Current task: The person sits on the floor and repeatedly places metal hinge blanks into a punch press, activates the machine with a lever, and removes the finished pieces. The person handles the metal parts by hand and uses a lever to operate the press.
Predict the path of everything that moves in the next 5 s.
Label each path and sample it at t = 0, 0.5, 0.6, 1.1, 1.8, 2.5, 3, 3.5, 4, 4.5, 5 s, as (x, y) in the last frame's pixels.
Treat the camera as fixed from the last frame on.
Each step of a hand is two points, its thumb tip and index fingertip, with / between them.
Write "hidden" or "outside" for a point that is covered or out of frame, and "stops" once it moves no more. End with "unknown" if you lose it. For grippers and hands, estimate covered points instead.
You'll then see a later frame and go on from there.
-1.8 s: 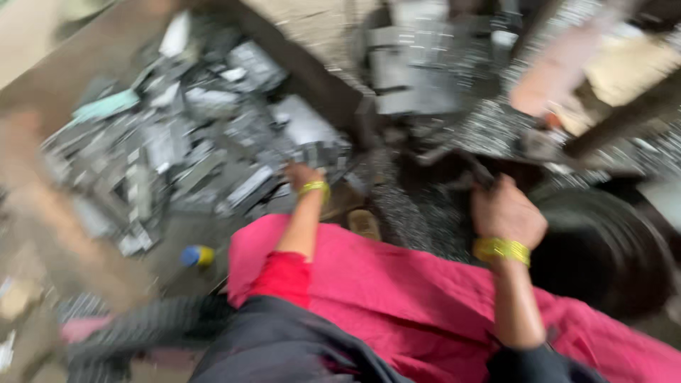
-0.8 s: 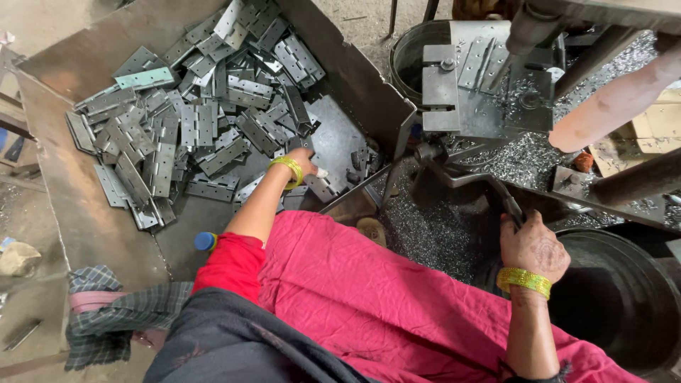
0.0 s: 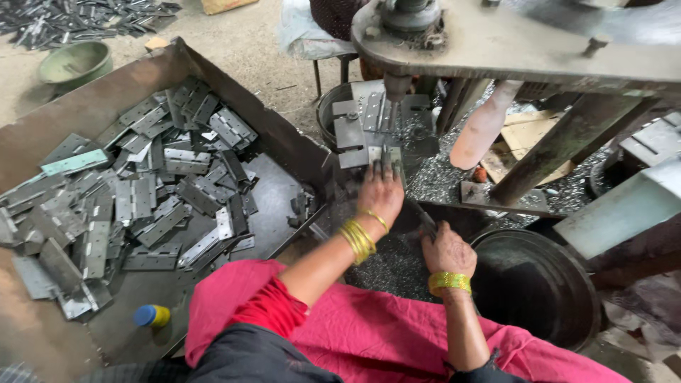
steel hinge: (385, 166) (379, 151) (381, 152) (382, 146) (383, 146) (382, 134) (382, 133) (375, 118) (373, 112) (388, 173) (381, 153)
left hand: (395, 174)/(390, 163) (389, 169)/(382, 159) (388, 168)/(383, 159) (388, 170)/(384, 163) (392, 172)/(387, 164) (390, 155)/(383, 145) (375, 157)/(368, 159) (388, 148)/(385, 142) (376, 138)/(376, 129) (381, 193)/(380, 180) (376, 164)/(372, 151)
right hand: (423, 233)/(441, 233) (428, 215)/(446, 218) (429, 223)/(446, 227) (430, 220)/(448, 230) (427, 230)/(444, 242) (432, 228)/(450, 232) (426, 236)/(440, 249) (426, 240)/(443, 250) (423, 247)/(438, 259) (417, 225)/(435, 227) (418, 230)/(436, 231)

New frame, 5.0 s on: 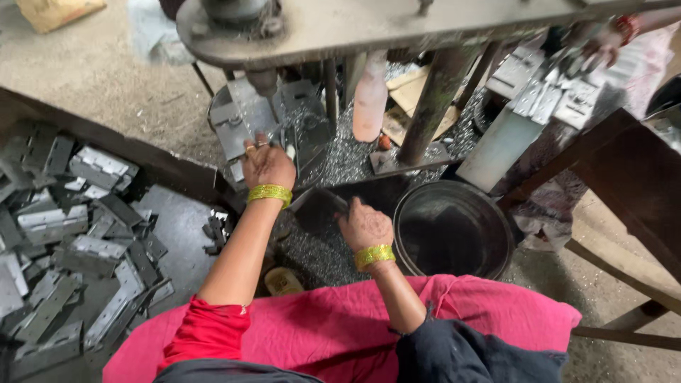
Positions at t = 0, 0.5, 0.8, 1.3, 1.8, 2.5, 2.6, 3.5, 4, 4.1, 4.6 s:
bent metal press lever: (326, 196) (331, 184) (336, 198) (334, 194) (336, 192) (337, 200) (338, 198) (338, 187) (331, 188) (332, 189) (335, 192)
steel hinge: (280, 147) (275, 136) (274, 134) (276, 129) (273, 125) (267, 105) (262, 106) (248, 106) stops
steel hinge: hidden hidden hidden hidden hidden hidden hidden (175, 231) (154, 227) (225, 196) (286, 143)
left hand: (280, 160)/(272, 147) (288, 147)/(274, 134) (295, 151)/(278, 139) (288, 150)/(277, 135) (293, 150)/(286, 143) (276, 122)/(267, 112) (280, 126)/(273, 117) (186, 249)/(186, 245) (162, 219)/(159, 211) (204, 194)/(207, 181) (304, 165)/(301, 160)
right hand: (336, 214)/(354, 209) (345, 204)/(366, 199) (350, 224)/(367, 227) (348, 217)/(368, 219) (356, 215)/(376, 218) (352, 221)/(373, 225) (354, 224)/(372, 229) (362, 208)/(380, 197) (353, 211)/(373, 205) (352, 211)/(372, 204) (351, 212)/(367, 203)

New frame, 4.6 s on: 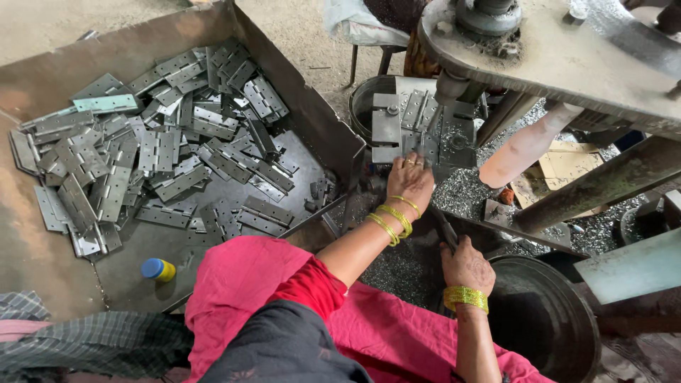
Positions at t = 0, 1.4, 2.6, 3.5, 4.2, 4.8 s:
steel hinge: (418, 152) (415, 144) (420, 129) (423, 113) (431, 170) (422, 159)
left hand: (424, 179)/(422, 173) (420, 169)/(418, 165) (421, 157)/(416, 158) (405, 134)/(403, 121) (418, 178)/(425, 169) (416, 174)/(406, 152)
right hand: (443, 243)/(462, 243) (447, 244)/(458, 259) (441, 247)/(454, 262) (439, 246)/(452, 263) (436, 232)/(455, 240) (434, 233)/(456, 240)

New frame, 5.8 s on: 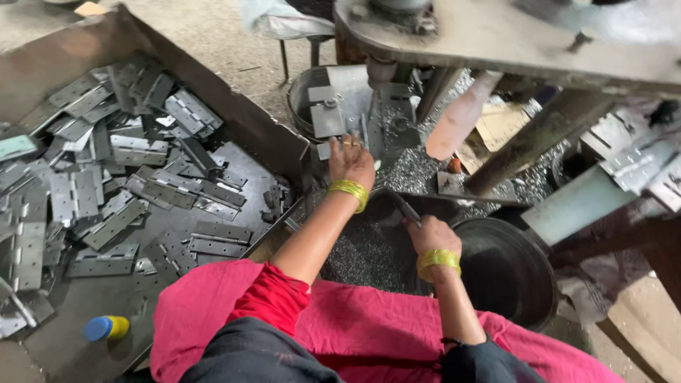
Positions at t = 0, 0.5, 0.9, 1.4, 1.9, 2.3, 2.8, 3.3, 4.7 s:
steel hinge: (362, 133) (359, 126) (359, 119) (357, 109) (357, 98) (348, 91) stops
steel hinge: hidden hidden hidden hidden hidden hidden (231, 230) (232, 237) (350, 144)
left hand: (364, 157)/(361, 145) (363, 152)/(360, 147) (359, 148)/(354, 140) (358, 132)/(352, 124) (352, 120)/(348, 113) (357, 125)/(355, 121) (228, 209)/(213, 205) (231, 227)/(226, 215) (346, 147)/(339, 123)
right hand: (406, 215)/(423, 225) (408, 213)/(426, 224) (407, 216)/(423, 226) (406, 219)/(422, 229) (409, 218)/(425, 227) (416, 228)/(429, 238) (424, 213)/(440, 216) (430, 216)/(448, 219) (408, 220)/(423, 214)

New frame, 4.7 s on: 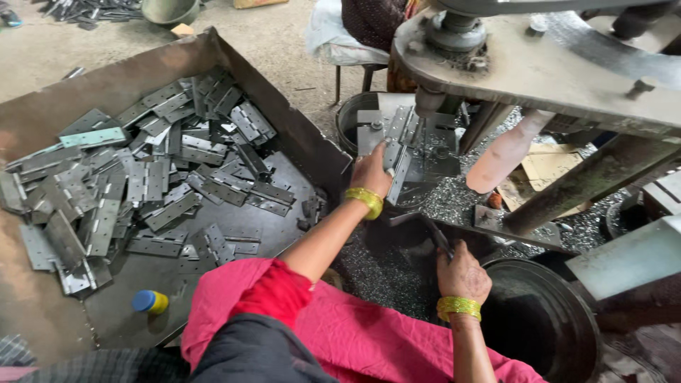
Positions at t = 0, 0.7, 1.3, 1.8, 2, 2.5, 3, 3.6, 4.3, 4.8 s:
steel hinge: (392, 168) (407, 162) (405, 150) (403, 136) (400, 135) (405, 126) (414, 185) (405, 166) (405, 158) (407, 157)
left hand: (387, 170)/(384, 147) (405, 188)/(401, 173) (407, 172)/(401, 159) (405, 156)/(397, 143) (401, 152)/(395, 140) (403, 160)/(400, 152) (403, 199)/(406, 186) (403, 183)/(395, 169) (406, 178)/(398, 160) (406, 181)/(400, 166)
right hand: (441, 250)/(458, 246) (447, 236)/(463, 242) (450, 245)/(469, 261) (443, 247)/(465, 263) (434, 261)/(450, 275) (437, 267)/(453, 285) (437, 243)/(453, 247) (435, 252)/(450, 254) (440, 247)/(460, 258) (443, 246)/(461, 260)

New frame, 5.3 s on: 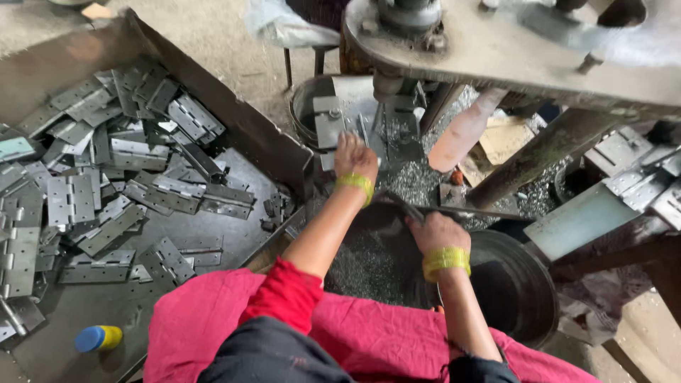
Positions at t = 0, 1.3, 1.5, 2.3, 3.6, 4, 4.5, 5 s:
bent metal press lever: (395, 199) (394, 201) (391, 213) (392, 200) (395, 194) (395, 193) (402, 199) (399, 197)
steel hinge: (362, 132) (363, 117) (362, 113) (362, 110) hidden hidden hidden hidden
steel hinge: hidden hidden hidden hidden (170, 198) (170, 198) (170, 191) (205, 216)
left hand: (352, 134)/(353, 125) (356, 129)/(347, 116) (355, 125)/(346, 115) (356, 127)/(351, 113) (197, 248)/(195, 235) (214, 229)/(195, 214) (195, 193)/(197, 182) (192, 225)/(201, 201)
right hand: (410, 224)/(429, 235) (408, 226)/(426, 236) (406, 234)/(425, 247) (407, 230)/(425, 242) (442, 213)/(446, 212) (437, 212)/(445, 213) (438, 221)/(448, 222) (431, 217)/(445, 221)

